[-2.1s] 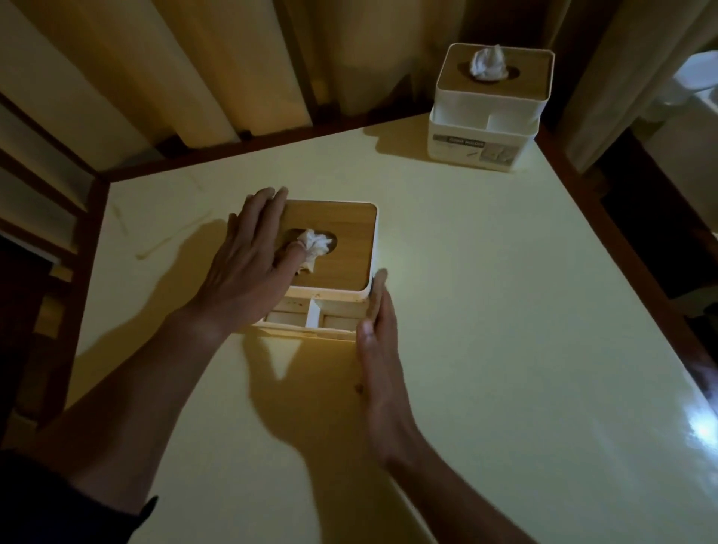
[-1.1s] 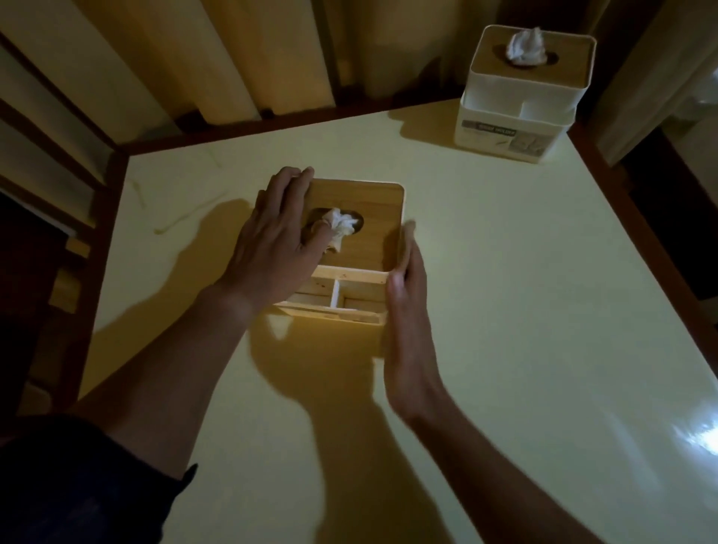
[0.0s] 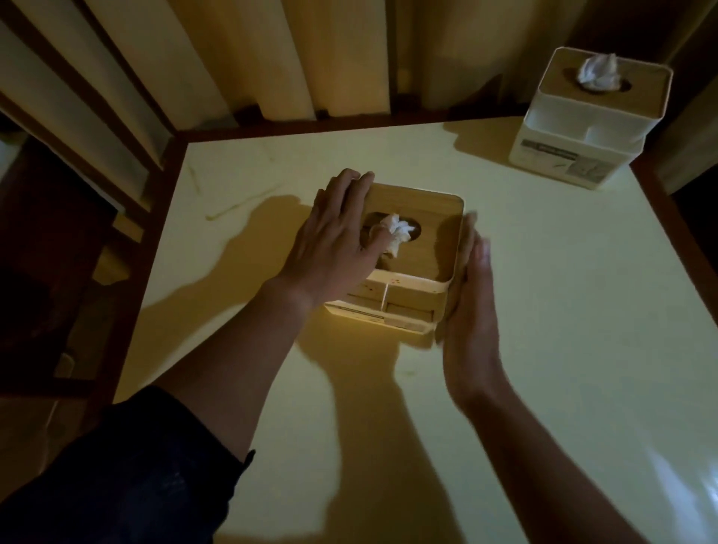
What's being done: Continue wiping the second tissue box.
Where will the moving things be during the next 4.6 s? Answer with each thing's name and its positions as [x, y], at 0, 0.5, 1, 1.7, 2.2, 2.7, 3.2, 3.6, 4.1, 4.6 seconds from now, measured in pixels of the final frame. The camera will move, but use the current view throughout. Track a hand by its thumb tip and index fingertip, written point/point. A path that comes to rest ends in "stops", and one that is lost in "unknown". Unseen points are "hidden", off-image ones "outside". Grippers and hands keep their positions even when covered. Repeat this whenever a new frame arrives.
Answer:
white tissue box with wooden lid: [395, 254] [394, 253] [406, 248] [398, 242] [390, 239] [389, 239] [388, 238] [385, 215] [385, 225] [387, 225]
brown cleaning cloth: [458, 269] [455, 283] [483, 283] [394, 328] [452, 276] [435, 287] [420, 321] [365, 308] [369, 296] [362, 302]
crumpled white tissue: [395, 232] [395, 232] [393, 229] [380, 232] [374, 230] stops
left hand: [388, 219]/[372, 173] [387, 219]/[369, 172] [384, 223]/[347, 193] [371, 219]/[342, 204] [364, 217]/[334, 212] [362, 216]/[329, 210] [361, 218]/[327, 207] [363, 218]/[331, 210] [363, 220]/[332, 209] [368, 219]/[331, 207]
right hand: [475, 245]/[451, 216] [479, 246]/[433, 229] [518, 253]/[482, 231] [370, 320]/[433, 286] [420, 251]/[469, 231] [404, 267]/[458, 235] [422, 336]/[429, 272] [369, 221]/[358, 234] [383, 228]/[364, 218] [376, 235]/[363, 247]

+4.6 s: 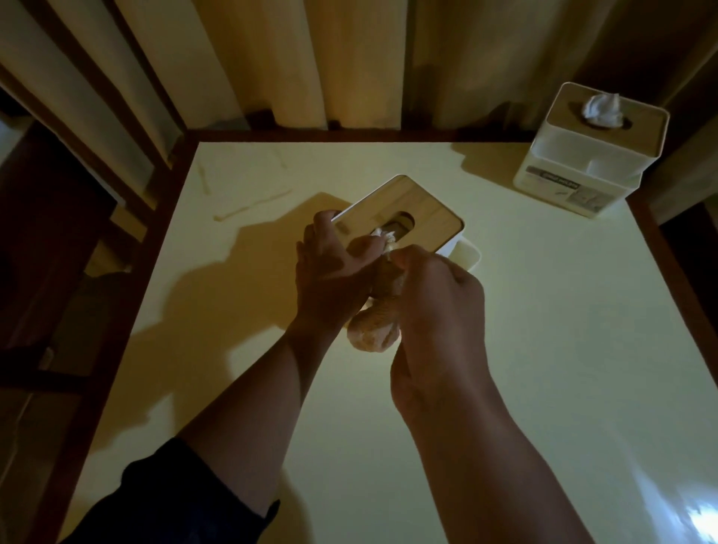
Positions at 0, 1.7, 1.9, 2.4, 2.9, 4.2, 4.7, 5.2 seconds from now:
white tissue box with wooden lid: [398, 239] [394, 244] [399, 235] [397, 249] [396, 251] [394, 251] [395, 251] [401, 254]
brown cleaning cloth: [377, 314] [390, 311] [367, 322] [434, 281] [446, 269] [446, 263] [443, 267] [458, 264]
left hand: [381, 232]/[343, 218] [380, 230]/[349, 230] [387, 235]/[346, 225] [390, 223]/[355, 228] [381, 229]/[343, 220] [372, 230]/[342, 222] [375, 232]/[344, 221] [382, 231]/[349, 222]
right hand: [396, 250]/[380, 260] [400, 236]/[383, 246] [381, 241]/[382, 254] [454, 202]/[449, 218] [441, 172]/[446, 207] [435, 165]/[446, 189] [413, 216]/[414, 219] [463, 271]/[465, 242]

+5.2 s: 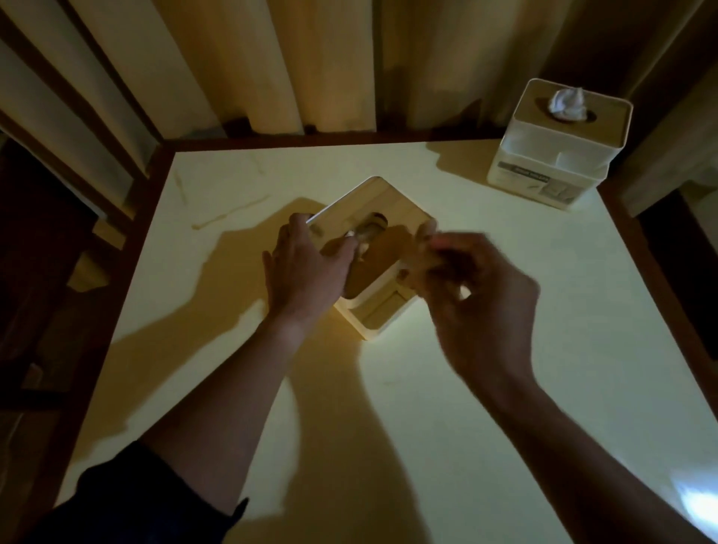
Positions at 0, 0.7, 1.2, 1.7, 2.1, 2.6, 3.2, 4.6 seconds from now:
brown cleaning cloth: [424, 260] [371, 316] [386, 325] [374, 317] [370, 320] [480, 220] [418, 280] [420, 284]
right hand: [430, 267]/[429, 238] [391, 333]/[379, 327] [378, 330]/[370, 325] [382, 314]/[365, 319] [389, 326]/[388, 331] [486, 208]/[483, 197] [409, 327]/[421, 291] [415, 317]/[420, 284]

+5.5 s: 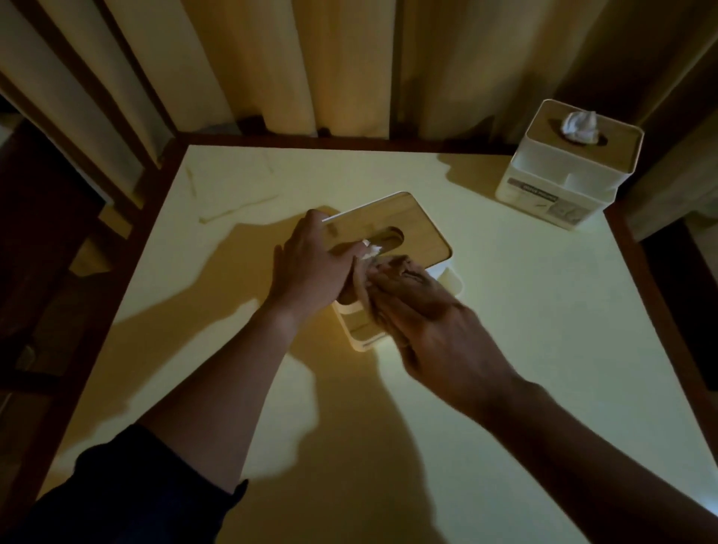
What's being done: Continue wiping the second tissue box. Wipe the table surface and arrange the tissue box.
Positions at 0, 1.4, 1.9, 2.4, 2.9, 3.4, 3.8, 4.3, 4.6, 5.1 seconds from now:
white tissue box with wooden lid: [385, 252] [347, 313] [347, 326] [330, 295] [338, 311] [322, 325] [309, 339] [309, 338] [314, 342] [276, 311]
brown cleaning cloth: [379, 280] [411, 294] [352, 256] [370, 341] [408, 316] [393, 316] [357, 279] [400, 375] [457, 303] [371, 269]
crumpled white tissue: [369, 250] [350, 289] [341, 285] [332, 281] [337, 294] [328, 311] [307, 326] [307, 326] [312, 333] [272, 298]
left hand: [367, 239]/[339, 227] [363, 272]/[303, 241] [341, 275]/[326, 275] [353, 263]/[322, 217] [358, 281]/[349, 226] [352, 304]/[354, 235] [330, 327]/[345, 264] [331, 324]/[352, 261] [335, 331]/[356, 269] [289, 277]/[280, 212]
right hand: [394, 318]/[373, 284] [407, 347]/[393, 303] [361, 278]/[345, 247] [381, 415]/[361, 345] [388, 323]/[418, 267] [418, 286]/[384, 280] [365, 248]/[336, 248] [424, 337]/[387, 347] [484, 271]/[444, 287] [370, 298]/[366, 262]

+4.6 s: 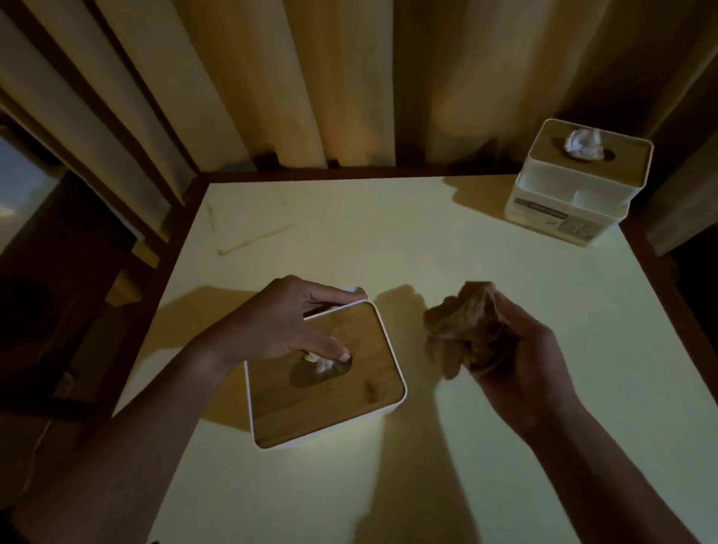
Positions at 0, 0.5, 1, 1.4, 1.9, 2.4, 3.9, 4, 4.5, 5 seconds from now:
white tissue box with wooden lid: [323, 370] [288, 342] [251, 294] [196, 274] [212, 266] [218, 262] [215, 267] [219, 266] [221, 265] [257, 267]
brown cleaning cloth: [466, 328] [386, 297] [326, 235] [284, 229] [256, 208] [239, 210] [512, 335] [445, 325] [453, 379] [423, 361]
crumpled white tissue: [321, 361] [283, 329] [226, 289] [188, 264] hidden hidden [211, 255] [215, 255] [218, 253] [248, 255]
left hand: [343, 359]/[363, 297] [299, 307]/[289, 245] [251, 260]/[232, 214] [192, 245]/[169, 211] [208, 235]/[189, 203] [206, 228]/[197, 206] [221, 238]/[202, 204] [223, 237]/[206, 205] [224, 233]/[203, 203] [248, 237]/[211, 217]
right hand: [491, 295]/[451, 312] [380, 323]/[376, 288] [312, 266]/[306, 233] [269, 249]/[256, 227] [255, 251]/[232, 200] [241, 209]/[234, 203] [468, 364]/[483, 333] [407, 354]/[422, 320] [420, 424]/[430, 371] [254, 349]/[302, 300]

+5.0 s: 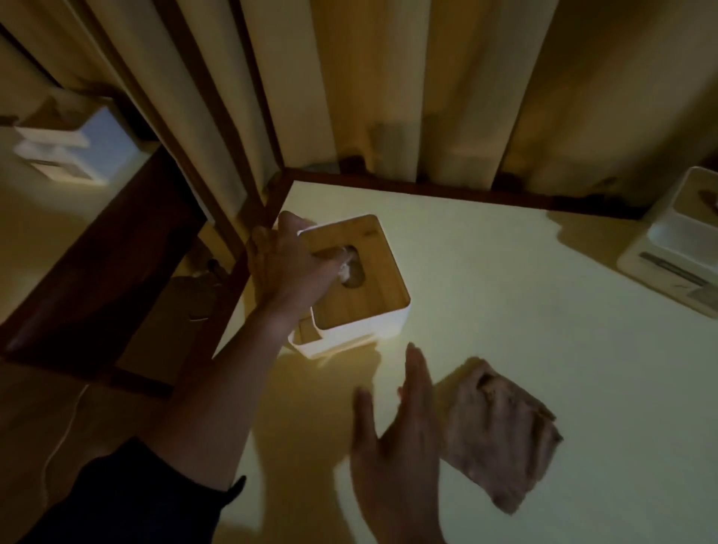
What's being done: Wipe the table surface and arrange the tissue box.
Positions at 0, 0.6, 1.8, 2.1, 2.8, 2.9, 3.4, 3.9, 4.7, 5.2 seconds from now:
white tissue box with wooden lid: [350, 284] [329, 228] [321, 191] stops
brown cleaning cloth: [499, 432] [499, 432] [499, 432] [499, 432] [499, 432] [499, 432] [499, 432] [479, 404] [310, 279] [493, 274]
crumpled white tissue: [343, 270] [323, 207] [307, 173] [311, 167] [301, 139] stops
left hand: [348, 252]/[312, 225] [318, 202]/[269, 199] [310, 169]/[261, 161] [310, 167]/[307, 159] [277, 89]/[283, 95] [287, 100]/[289, 108] [280, 123]/[266, 105] [404, 359]/[400, 328] [318, 335]/[311, 298] [337, 353]/[327, 317]
right hand: [354, 382]/[407, 335] [341, 162]/[368, 189] [330, 130]/[335, 153] [325, 146]/[331, 131] [318, 149]/[321, 148] [319, 150]/[325, 147] [381, 219]/[389, 195] [461, 412]/[480, 372] [290, 334]/[284, 285] [461, 302]/[476, 269]

